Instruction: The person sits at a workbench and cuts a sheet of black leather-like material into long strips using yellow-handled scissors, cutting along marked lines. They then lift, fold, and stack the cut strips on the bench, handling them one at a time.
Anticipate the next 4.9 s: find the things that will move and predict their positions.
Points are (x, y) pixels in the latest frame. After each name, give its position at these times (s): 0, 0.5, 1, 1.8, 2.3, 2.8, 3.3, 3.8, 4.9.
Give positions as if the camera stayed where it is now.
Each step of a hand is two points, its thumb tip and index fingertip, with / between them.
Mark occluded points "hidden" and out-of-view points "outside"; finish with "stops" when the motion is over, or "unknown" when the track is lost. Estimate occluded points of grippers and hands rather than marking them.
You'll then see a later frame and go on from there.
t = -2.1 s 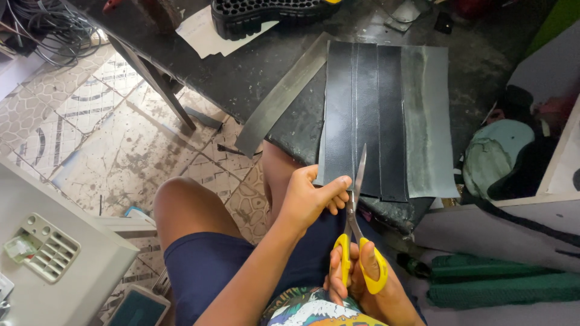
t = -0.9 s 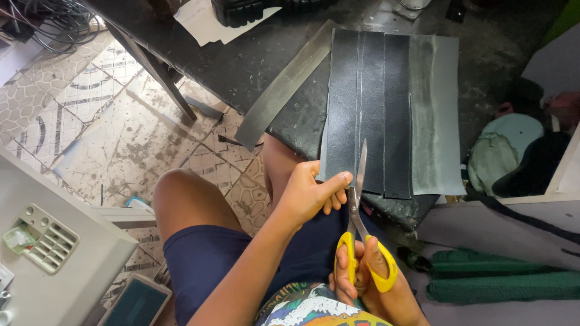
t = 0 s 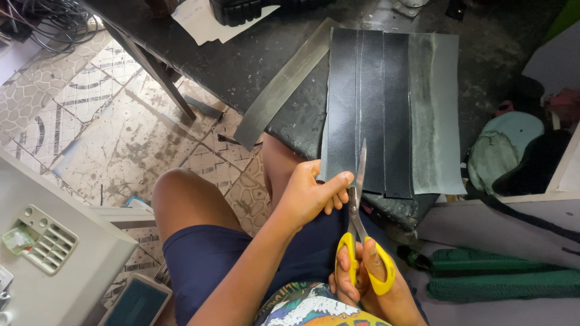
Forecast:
left hand: (349, 174)/(348, 183) (349, 175)/(347, 183) (350, 175)/(347, 183) (350, 160)/(349, 167) (350, 167)/(349, 174) (347, 167)/(347, 176) stops
right hand: (375, 239)/(344, 265) (373, 240)/(345, 265) (373, 238)/(347, 265) (371, 244)/(348, 271) (387, 244)/(335, 262) (393, 233)/(344, 266) (385, 234)/(342, 265) (378, 234)/(344, 266) (376, 233)/(345, 266)

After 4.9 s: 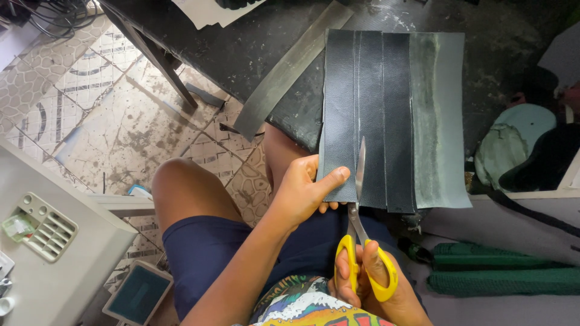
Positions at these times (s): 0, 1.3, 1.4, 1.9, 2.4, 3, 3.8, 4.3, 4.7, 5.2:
black and grey leather sheet: (394, 119) (394, 120) (394, 120) (394, 120) (394, 120) (395, 120) (391, 128) stops
left hand: (346, 170)/(347, 179) (348, 172)/(348, 180) (347, 172)/(348, 180) (347, 172)/(348, 181) (347, 172)/(348, 181) (347, 173)/(348, 181) (345, 159)/(349, 155) (345, 160)/(348, 158) stops
right hand: (377, 238)/(345, 271) (370, 239)/(347, 275) (369, 239)/(347, 275) (367, 240)/(347, 275) (365, 239)/(348, 275) (365, 241)/(348, 276) (375, 240)/(342, 271) (377, 244)/(341, 271) (378, 240)/(347, 275) (385, 238)/(346, 274)

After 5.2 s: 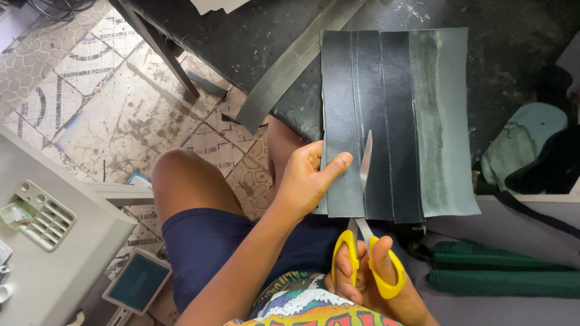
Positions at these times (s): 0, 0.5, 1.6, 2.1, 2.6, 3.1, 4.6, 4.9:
right hand: (389, 236)/(347, 271) (385, 238)/(349, 270) (401, 243)/(348, 273) (409, 242)/(351, 273) (394, 238)/(349, 270) stops

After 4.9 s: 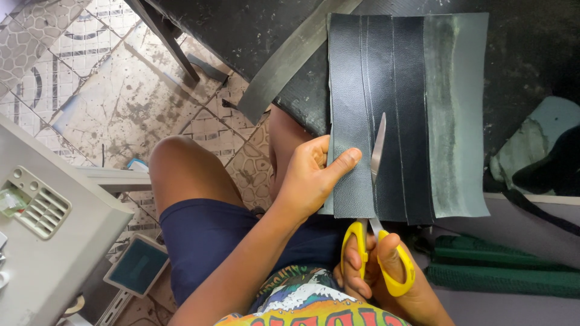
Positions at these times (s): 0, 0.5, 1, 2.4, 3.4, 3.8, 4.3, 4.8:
left hand: (356, 153)/(362, 152) (356, 154)/(362, 154) (356, 153)/(361, 153) (351, 128)/(346, 151) stops
right hand: (399, 236)/(355, 264) (396, 234)/(358, 263) (397, 234)/(360, 265) (393, 239)/(359, 267) (390, 235)/(365, 267) (388, 236)/(365, 266) (386, 236)/(367, 268) (385, 239)/(370, 269)

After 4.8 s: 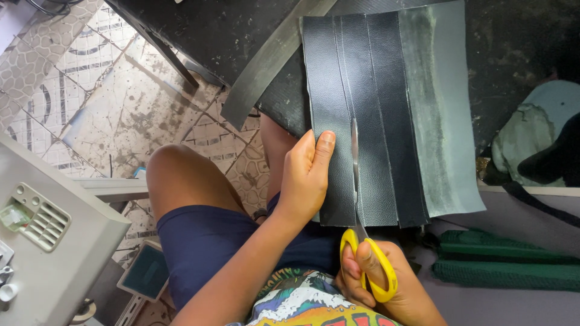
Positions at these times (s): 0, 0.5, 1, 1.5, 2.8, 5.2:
yellow-handled scissors: (359, 216) (359, 216) (358, 218) (359, 224) (351, 229) (479, 204)
left hand: (330, 133)/(328, 157) (331, 134)/(326, 158) (330, 135)/(325, 160) (330, 135)/(323, 160) (330, 115)/(340, 121) (322, 103)/(331, 116)
right hand: (365, 242)/(354, 272) (363, 242)/(355, 272) (361, 241)/(355, 274) (357, 242)/(357, 274) (366, 285)/(330, 283) (552, 285)/(468, 249)

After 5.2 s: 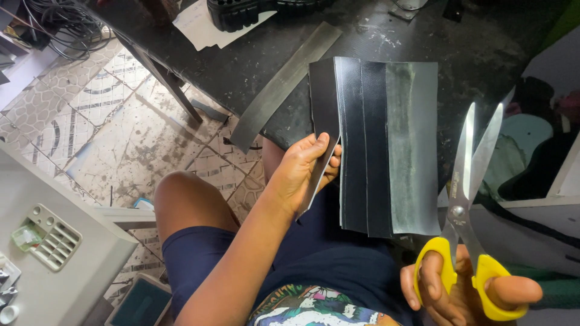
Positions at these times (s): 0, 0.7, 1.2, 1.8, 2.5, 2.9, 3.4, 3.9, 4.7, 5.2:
yellow-handled scissors: (459, 213) (478, 199) (462, 197) (491, 140) (455, 93) (458, 104) (458, 104) (458, 104) (458, 104) hidden
black and grey leather sheet: (376, 149) (370, 150) (371, 147) (374, 153) (368, 154) (371, 154) (367, 125) (368, 119) (369, 125) (369, 119)
left hand: (323, 134)/(331, 144) (330, 143)/(334, 131) (329, 148)/(334, 130) (331, 159)/(333, 138) (332, 163)/(327, 132) (333, 153)/(333, 138) (319, 158)/(304, 114) (311, 146)/(309, 124) (289, 145)/(284, 128) (239, 131)/(224, 121)
right hand: (530, 288)/(455, 257) (510, 263)/(431, 270) (494, 253)/(422, 266) (466, 179)/(469, 171) (461, 124)/(473, 118) (466, 168)/(468, 167) (462, 161)/(464, 153) (433, 88)/(436, 81) (420, 125)/(431, 104) (450, 121)/(458, 102)

